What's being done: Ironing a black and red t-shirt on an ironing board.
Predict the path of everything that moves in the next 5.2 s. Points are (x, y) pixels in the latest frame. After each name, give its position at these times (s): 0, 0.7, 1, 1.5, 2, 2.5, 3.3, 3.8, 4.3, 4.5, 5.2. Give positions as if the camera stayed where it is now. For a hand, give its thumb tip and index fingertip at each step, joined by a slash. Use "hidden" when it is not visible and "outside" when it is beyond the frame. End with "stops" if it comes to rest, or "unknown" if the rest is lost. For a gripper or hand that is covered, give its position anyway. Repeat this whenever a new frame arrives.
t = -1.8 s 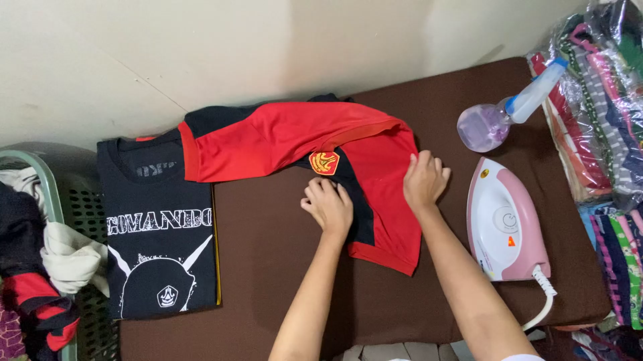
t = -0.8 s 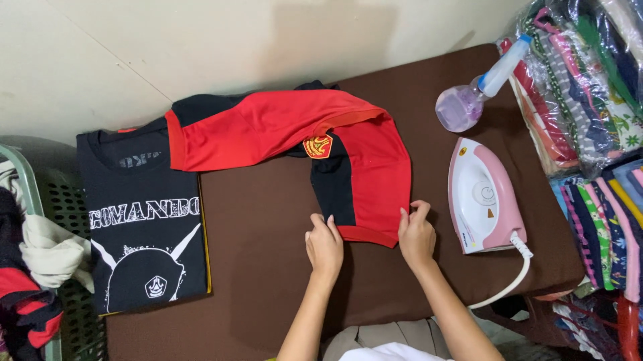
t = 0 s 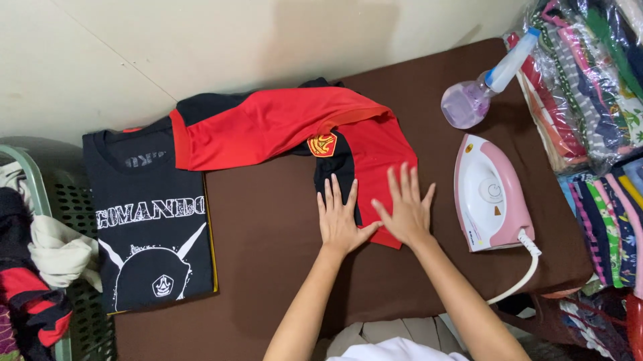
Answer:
purple spray bottle with blue nozzle: (482, 91) (481, 91) (480, 147) (486, 324) (496, 308) (481, 86) stops
pink and white iron: (491, 196) (491, 196) (491, 196) (491, 196) (491, 196) (491, 196) (440, 224) (425, 207) (407, 212) (398, 209) (375, 201)
left hand: (381, 224)/(352, 178) (391, 235)/(375, 202) (355, 234)/(331, 210) (330, 231)/(311, 217) (333, 229)/(313, 216) (343, 229)/(315, 214) stops
right hand: (377, 199)/(399, 168) (476, 73)/(538, 62) (482, 128)/(509, 95) (458, 295)/(451, 284) (482, 277)/(475, 261) (486, 62)/(524, 42) (427, 209)/(433, 193) (413, 184)/(416, 169) (390, 208)/(386, 192) (385, 196)/(386, 180) (353, 191)/(353, 175)

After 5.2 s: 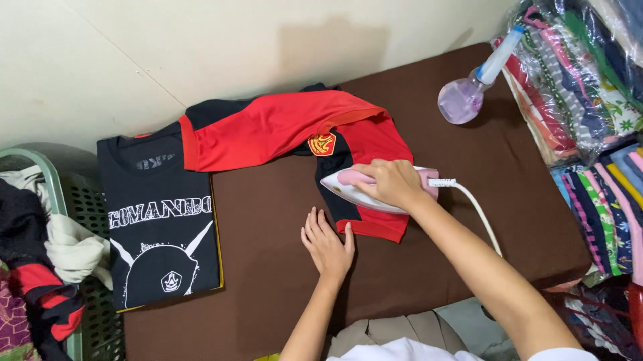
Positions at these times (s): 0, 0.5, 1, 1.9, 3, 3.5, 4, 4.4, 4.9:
pink and white iron: (379, 188) (376, 190) (378, 196) (374, 198) (375, 195) (375, 200) (387, 196) (401, 199) (413, 204)
right hand: (358, 186)/(357, 171) (353, 192)/(353, 177) (356, 198)/(352, 182) (351, 195)/(351, 179) (351, 194)/(352, 175) (355, 192)/(356, 175) (366, 193)/(367, 176) (383, 189)/(381, 174) (396, 190)/(402, 174)

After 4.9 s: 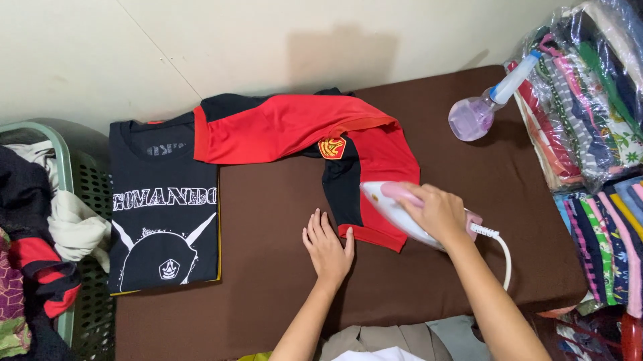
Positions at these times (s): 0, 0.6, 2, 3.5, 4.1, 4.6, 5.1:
pink and white iron: (418, 214) (422, 223) (410, 218) (375, 205) (387, 207) (384, 207) (374, 211)
left hand: (349, 229)/(323, 213) (347, 229)/(331, 223) (344, 230)/(335, 227) (343, 229)/(336, 230) stops
right hand: (400, 200)/(407, 185) (401, 217)/(400, 200) (389, 219)/(387, 203) (357, 196)/(357, 181) (366, 202)/(368, 184) (360, 209)/(359, 190) (353, 210)/(353, 193)

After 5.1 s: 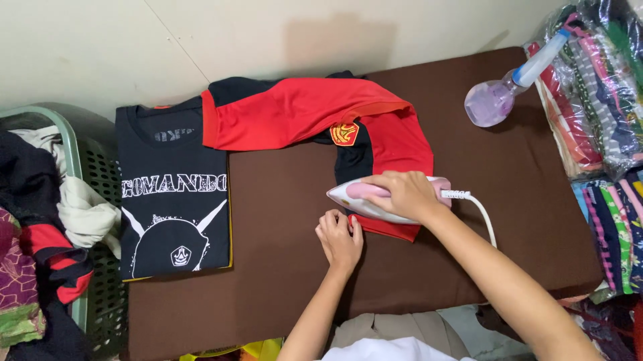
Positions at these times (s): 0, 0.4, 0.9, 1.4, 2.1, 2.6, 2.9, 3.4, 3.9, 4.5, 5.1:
black and red t-shirt: (347, 123) (347, 123) (347, 123) (347, 123) (347, 123) (344, 131) (336, 140) (360, 212) (332, 162) (331, 158) (368, 166)
pink and white iron: (388, 198) (413, 189) (457, 195) (458, 211) (500, 193) (537, 203) stops
left hand: (354, 217)/(349, 220) (353, 217)/(348, 219) (354, 217)/(349, 219) (355, 218)/(350, 222) (351, 217)/(345, 224) (286, 159)/(276, 135) (247, 173)/(240, 162) (91, 206)/(78, 208) (247, 173)/(224, 167) (234, 198)/(243, 197) (178, 119)/(139, 74)
right hand: (367, 196)/(366, 180) (390, 185)/(392, 170) (441, 178)/(446, 163) (446, 202)/(444, 186) (481, 173)/(488, 162) (424, 186)/(442, 176) (429, 174)/(433, 174) unknown

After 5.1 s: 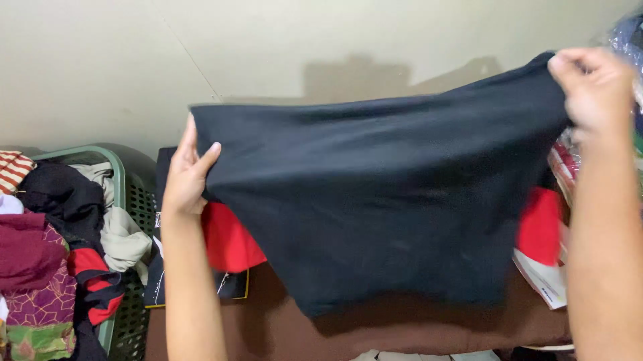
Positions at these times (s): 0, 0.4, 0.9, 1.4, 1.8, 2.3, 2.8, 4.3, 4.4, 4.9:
black and red t-shirt: (382, 191) (368, 219) (371, 224) (354, 107) (379, 108) (377, 210) (379, 210) (378, 186) stops
left hand: (224, 147)/(197, 111) (276, 204)/(276, 211) (281, 257)/(286, 258) (179, 54)/(196, 49) (182, 91)/(189, 91) (293, 264)/(289, 266) (291, 291)/(276, 293) (326, 219)/(307, 198) (328, 224)/(307, 204) (475, 275)/(471, 239)
right hand: (555, 68)/(556, 63) (444, 185)/(448, 188) (478, 250)/(474, 246) (525, 5)/(522, 11) (559, 35)/(555, 30) (485, 242)/(491, 248) (499, 250)/(508, 246) (448, 205)/(464, 180) (482, 204)/(498, 183) (550, 185)/(555, 180)

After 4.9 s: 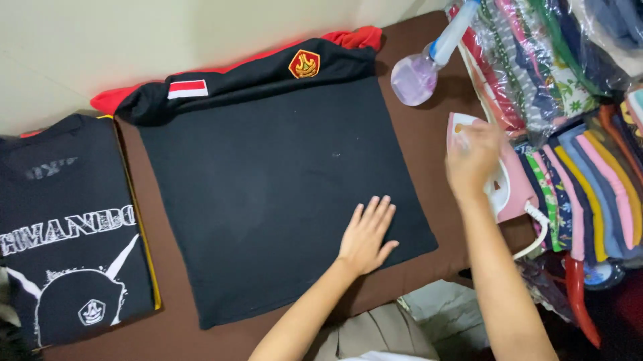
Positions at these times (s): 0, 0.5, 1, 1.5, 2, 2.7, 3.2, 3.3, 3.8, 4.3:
black and red t-shirt: (276, 180) (280, 168) (282, 178) (282, 178) (274, 182) (273, 188) (284, 183) (281, 187) (280, 182) (271, 173)
left hand: (395, 241)/(387, 204) (420, 271)/(431, 239) (323, 218)/(306, 193) (223, 267)/(191, 260) (272, 310)/(259, 297) (255, 316)/(257, 307) (217, 326)/(224, 302) (214, 328)/(224, 292) (231, 302)/(220, 291) (326, 304)/(335, 277)
right hand: (457, 134)/(462, 127) (386, 112)/(396, 117) (376, 165)/(385, 134) (326, 203)/(334, 165) (287, 309)/(286, 300) (293, 301)/(288, 297) (390, 264)/(371, 243) (420, 260)/(406, 235) (432, 235)/(431, 226) (383, 204)/(411, 172)

